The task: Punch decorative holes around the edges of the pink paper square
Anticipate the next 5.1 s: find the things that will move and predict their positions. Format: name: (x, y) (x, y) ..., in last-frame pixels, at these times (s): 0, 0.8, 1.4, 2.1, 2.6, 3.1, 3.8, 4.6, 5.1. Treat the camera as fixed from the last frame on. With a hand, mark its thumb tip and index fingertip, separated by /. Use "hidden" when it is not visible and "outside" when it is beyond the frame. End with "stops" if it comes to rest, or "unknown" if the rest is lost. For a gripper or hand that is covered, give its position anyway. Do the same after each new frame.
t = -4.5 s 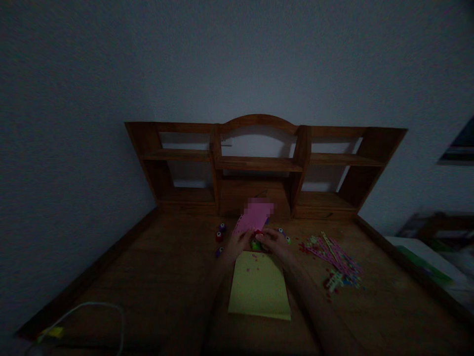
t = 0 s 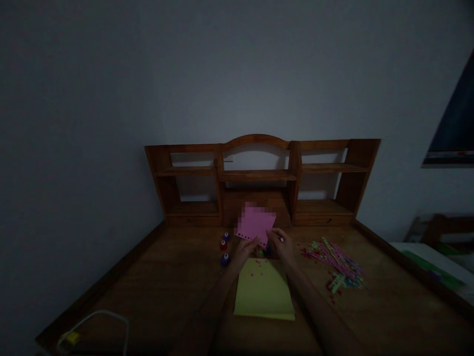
pink paper square: (256, 224) (245, 219) (247, 219) (243, 223) (240, 226) (241, 224) (250, 220) (257, 220) (259, 222)
purple craft punch: hidden (266, 249) (266, 249) (268, 238) (271, 230) (267, 235) (261, 237) (260, 240) (261, 243)
left hand: (258, 238)/(261, 248) (251, 233)/(252, 241) (249, 232)/(250, 243) unknown
right hand: (269, 231)/(268, 235) (270, 238)/(271, 234) (269, 241)/(263, 239) (268, 240)/(267, 236) (276, 228)/(275, 228) (265, 238)/(266, 230) (261, 243)/(261, 234) (263, 239)/(262, 242) (262, 240)/(262, 244)

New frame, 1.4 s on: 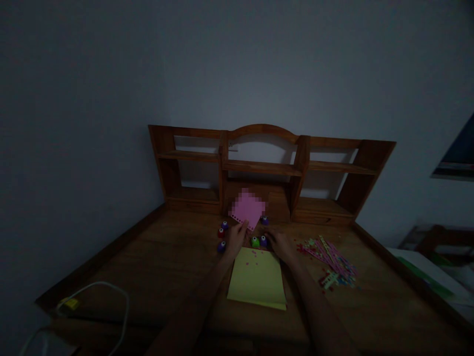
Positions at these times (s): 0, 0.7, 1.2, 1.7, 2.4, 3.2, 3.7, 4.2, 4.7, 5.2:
pink paper square: (247, 210) (243, 213) (240, 216) (241, 214) (250, 211) (258, 212) (259, 214) (259, 215) (256, 211) (248, 206)
purple craft punch: (263, 241) (266, 230) (270, 223) (266, 227) (260, 229) (259, 232) (259, 235) (260, 233) (255, 234) (255, 235)
right hand: (266, 234)/(261, 231) (266, 232)/(265, 228) (276, 222)/(274, 222) (264, 230)/(265, 222) (259, 234)/(260, 226) (262, 231)/(260, 234) (261, 232)/(260, 235) (261, 233)/(259, 230) (258, 234)/(256, 233) (257, 231)/(255, 235)

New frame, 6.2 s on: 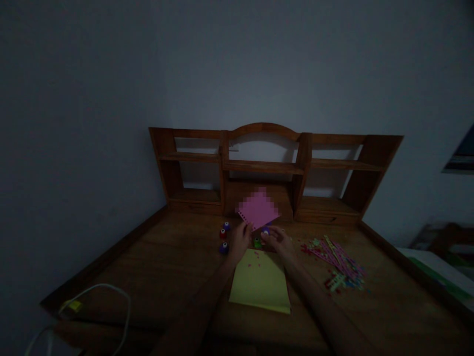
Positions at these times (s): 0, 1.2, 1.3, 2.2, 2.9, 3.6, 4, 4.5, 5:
pink paper square: (258, 210) (268, 215) (269, 215) (271, 218) (256, 207) (232, 206) (235, 212) (239, 211) (247, 210)
left hand: (252, 225)/(254, 227) (258, 229)/(261, 230) (258, 229)/(261, 231) (260, 230)/(261, 237) (251, 222)/(253, 225) (242, 217)/(243, 220) (242, 220)/(243, 223) (249, 222)/(252, 228) (251, 223)/(253, 230)
right hand: (264, 235)/(266, 230) (265, 233)/(263, 233) (265, 233)/(263, 233) (265, 234)/(267, 241) (264, 233)/(263, 240) (268, 232)/(265, 232) (263, 241)/(261, 236) (263, 241)/(259, 235) (259, 244)/(255, 239)

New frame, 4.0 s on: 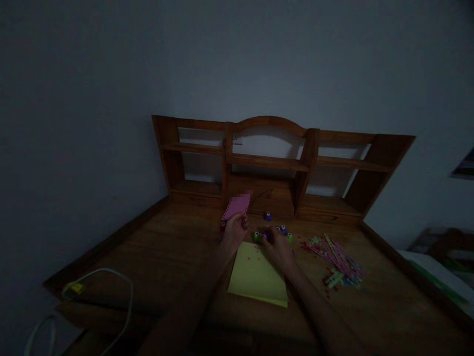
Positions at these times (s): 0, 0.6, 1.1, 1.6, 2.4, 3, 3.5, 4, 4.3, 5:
pink paper square: (237, 206) (241, 205) (249, 204) (258, 210) (259, 205) (259, 205) (260, 205) (264, 206) stops
green craft punch: (256, 236) (256, 236) (257, 235) (274, 222) (278, 222) (275, 225) (267, 230) stops
left hand: (244, 214)/(244, 217) (250, 217)/(253, 223) (252, 217)/(254, 225) (255, 219)/(254, 227) (256, 222)/(257, 229) (256, 221)/(257, 228) (256, 222)/(256, 229) (255, 223)/(256, 229) (256, 222)/(258, 228) (256, 223)/(259, 226)
right hand: (264, 236)/(262, 231) (263, 236)/(260, 230) (260, 238)/(256, 234) (274, 224)/(274, 221) (277, 222)/(277, 217) (270, 227)/(276, 222) (263, 233)/(264, 227) (265, 230)/(266, 225) (266, 229)/(266, 225) (269, 226)/(267, 224)

